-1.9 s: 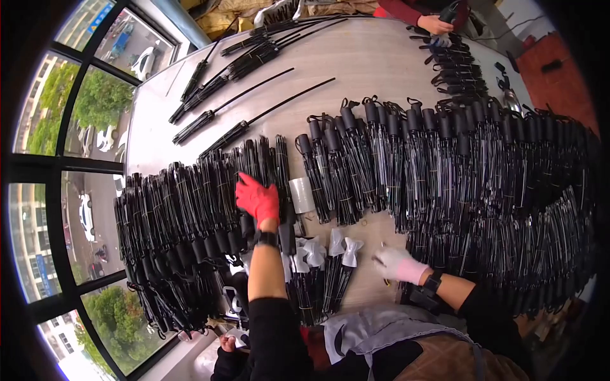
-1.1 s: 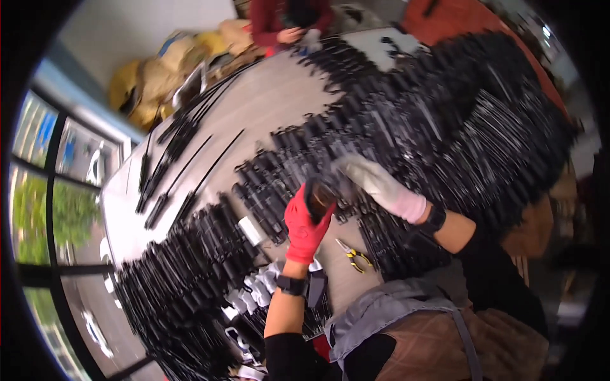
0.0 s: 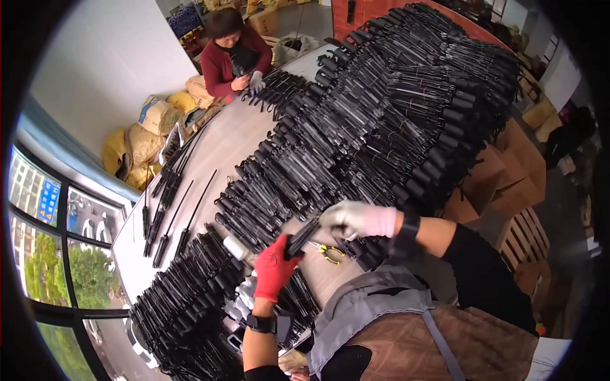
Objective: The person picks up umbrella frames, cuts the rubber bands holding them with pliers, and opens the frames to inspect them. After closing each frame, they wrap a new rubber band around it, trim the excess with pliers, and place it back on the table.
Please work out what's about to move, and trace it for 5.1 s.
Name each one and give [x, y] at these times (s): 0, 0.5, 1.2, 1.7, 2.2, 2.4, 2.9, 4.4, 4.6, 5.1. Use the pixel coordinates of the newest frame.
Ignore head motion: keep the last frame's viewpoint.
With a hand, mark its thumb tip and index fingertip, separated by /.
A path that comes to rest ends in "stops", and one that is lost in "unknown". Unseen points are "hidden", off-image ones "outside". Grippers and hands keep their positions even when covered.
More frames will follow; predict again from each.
black folding umbrella frame: [298, 240] [317, 159] [265, 230] [157, 235] [144, 349] [203, 355] [248, 273] [372, 91] [361, 100] [314, 173]
left hand: [298, 255]/[286, 237] [308, 156]/[336, 141] [272, 231]/[288, 226] [236, 285]/[248, 278] outside/[167, 363] [159, 379]/[160, 352] [200, 262]/[215, 252] [414, 189]/[414, 198] [407, 204]/[405, 209] [252, 138]/[292, 124]
right hand: [325, 221]/[328, 232] [355, 190]/[345, 202] [311, 264]/[306, 266] [252, 303]/[244, 296] [248, 364]/[245, 364] [341, 327]/[334, 329] [340, 287]/[334, 290] [402, 226]/[402, 213] [398, 236]/[393, 229] [419, 296]/[406, 301]

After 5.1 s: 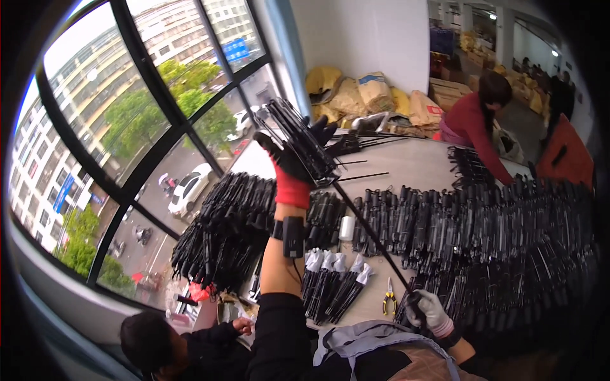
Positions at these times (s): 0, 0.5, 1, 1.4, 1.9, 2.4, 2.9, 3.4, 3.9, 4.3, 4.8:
black folding umbrella frame: [319, 171] [187, 298] [221, 254] [249, 260] [263, 279] [284, 281] [287, 292] [287, 338] [295, 339] [312, 324] [321, 323]
yellow-handled pliers: [390, 298] [390, 298] [390, 298] [390, 298] [390, 298] [390, 298] [390, 298] [352, 287] [357, 311] [340, 270] [338, 268]
thin yellow rubber band: hidden hidden hidden hidden hidden [284, 254] [294, 298] [280, 332] [290, 334] [313, 327] [322, 329]
left hand: [258, 136]/[298, 122] [138, 271]/[150, 256] [171, 259]/[188, 239] [204, 248]/[222, 228] [267, 269]/[268, 265] [302, 289]/[289, 280] [304, 295]/[294, 288] [289, 326]/[290, 326] [301, 327]/[301, 326] [326, 325]/[322, 317] [336, 328]/[331, 320]
right hand: [421, 296]/[408, 301] [347, 303]/[330, 301] [301, 277]/[286, 273] [293, 275]/[283, 261] [323, 252]/[305, 241] [296, 262]/[268, 253] [308, 289]/[306, 282] [350, 301]/[351, 284] [348, 316]/[348, 316] [351, 269]/[339, 266] [341, 264]/[335, 258]

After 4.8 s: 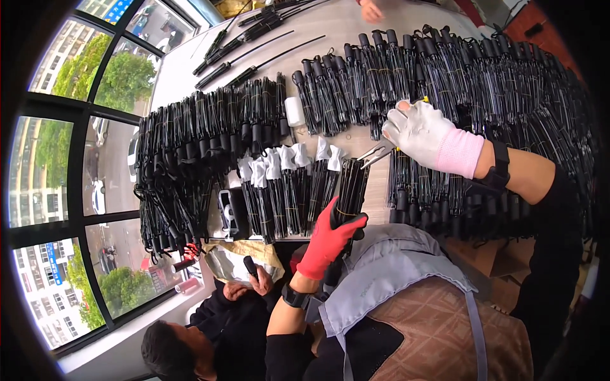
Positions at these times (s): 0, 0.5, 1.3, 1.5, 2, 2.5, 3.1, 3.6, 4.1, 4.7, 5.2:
black folding umbrella frame: [348, 205] [337, 205] [314, 195] [314, 198] [313, 198] [311, 200] [307, 201] [308, 201] [271, 186] [214, 203] [212, 200]
yellow-handled pliers: [393, 145] [367, 140] [385, 194] [374, 223] [374, 227] [373, 228] [371, 229] [372, 229] [368, 185] stops
thin yellow rubber band: [347, 212] [337, 211] [305, 182] [305, 183] [305, 183] [303, 187] [299, 189] [300, 189] hidden hidden hidden
left hand: [364, 219]/[360, 205] [354, 215]/[350, 201] [319, 185]/[327, 183] [328, 192]/[323, 187] [331, 190]/[320, 185] [332, 191]/[320, 189] [327, 192]/[314, 191] [328, 193]/[315, 191] [279, 183]/[273, 182] [215, 206]/[204, 206] [228, 195]/[204, 186]
right hand: [404, 141]/[399, 130] [377, 134]/[374, 128] [388, 202]/[385, 187] [381, 234]/[380, 217] [383, 235]/[381, 216] [383, 236]/[381, 216] [382, 236]/[378, 218] [383, 237]/[379, 218] [377, 199]/[375, 190] [380, 193]/[379, 179] [375, 191]/[378, 183]

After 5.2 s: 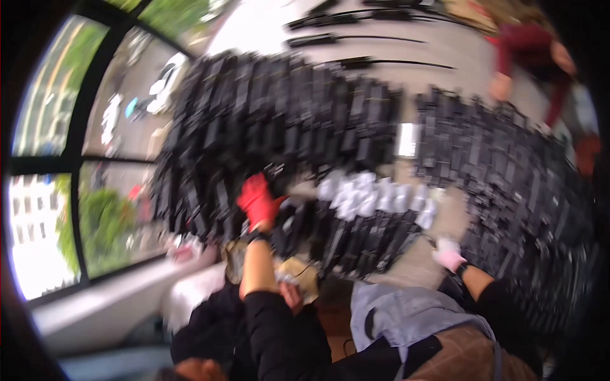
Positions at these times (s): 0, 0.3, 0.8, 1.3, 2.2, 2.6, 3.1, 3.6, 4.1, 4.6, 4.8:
black folding umbrella frame: [262, 195] [250, 199] hidden hidden hidden hidden hidden hidden hidden hidden hidden
black folding umbrella frame: hidden hidden hidden [495, 148] [457, 138] [460, 128] [519, 196] [498, 206] [491, 220] [477, 204] [495, 229]
thin yellow rubber band: hidden hidden hidden hidden hidden hidden hidden [499, 204] [514, 243] hidden hidden
left hand: [284, 196]/[257, 173] [266, 193]/[241, 174] [332, 230]/[325, 220] [503, 172]/[486, 138] [458, 134]/[454, 133] [459, 136]/[462, 133] [512, 169]/[525, 135] [513, 222]/[508, 193] [486, 248]/[488, 206] [484, 232]/[485, 213] [506, 224]/[516, 200]
right hand: [435, 251]/[440, 244] [443, 233]/[446, 229] [498, 158]/[508, 148] [502, 179]/[510, 175] [494, 176]/[509, 166] [498, 180]/[510, 171] [512, 232]/[516, 218] [495, 264]/[496, 254] [517, 245]/[522, 242] [566, 269]/[558, 277] [523, 268]/[507, 260]

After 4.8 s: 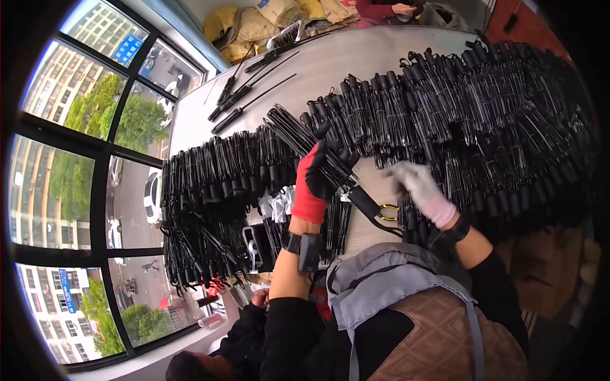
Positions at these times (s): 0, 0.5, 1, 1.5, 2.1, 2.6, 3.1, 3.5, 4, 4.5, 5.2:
black folding umbrella frame: [322, 160] [332, 107] [291, 118] [225, 86] hidden [192, 79] [299, 104] [285, 83] [195, 38] [222, 122] [292, 141]
left hand: [318, 150]/[330, 131] [285, 148]/[311, 133] [304, 109]/[317, 103] [241, 104]/[271, 87] [233, 109]/[255, 97] [140, 163]/[159, 123] [281, 78]/[300, 81] [272, 89]/[285, 74] [317, 99]/[316, 104] [139, 160]/[175, 110] [281, 115]/[286, 98]
right hand: [396, 166]/[386, 173] [363, 151]/[366, 141] [351, 167]/[343, 181] [292, 155]/[284, 144] [260, 165]/[254, 161] [389, 175]/[381, 183] [372, 130]/[357, 141] [346, 130]/[335, 126] [342, 149]/[335, 137] [425, 195]/[410, 205] [369, 155]/[351, 156]

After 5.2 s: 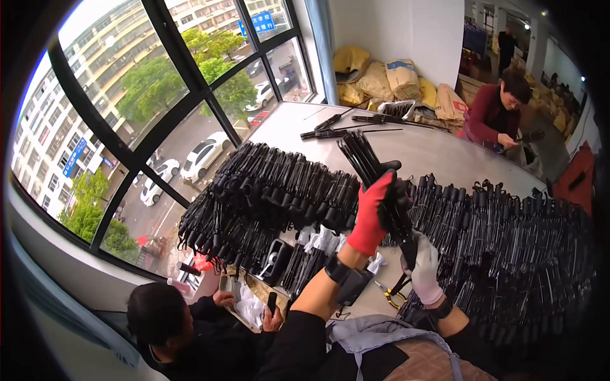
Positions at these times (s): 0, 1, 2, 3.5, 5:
black folding umbrella frame: [381, 195] [375, 224] [386, 261] [371, 250] [373, 295]
yellow-handled pliers: [391, 295] [391, 295] [391, 295] [391, 295] [420, 263]
thin yellow rubber band: hidden hidden [415, 229] [370, 256] [370, 298]
left hand: [390, 174]/[397, 164] [375, 204]/[388, 201] [396, 256]/[404, 252] [380, 257]/[381, 251] [383, 304]/[383, 299]
right hand: [424, 237]/[410, 231] [411, 259]/[405, 245] [407, 243]/[413, 216] [402, 267]/[398, 266] [436, 263]/[429, 252]

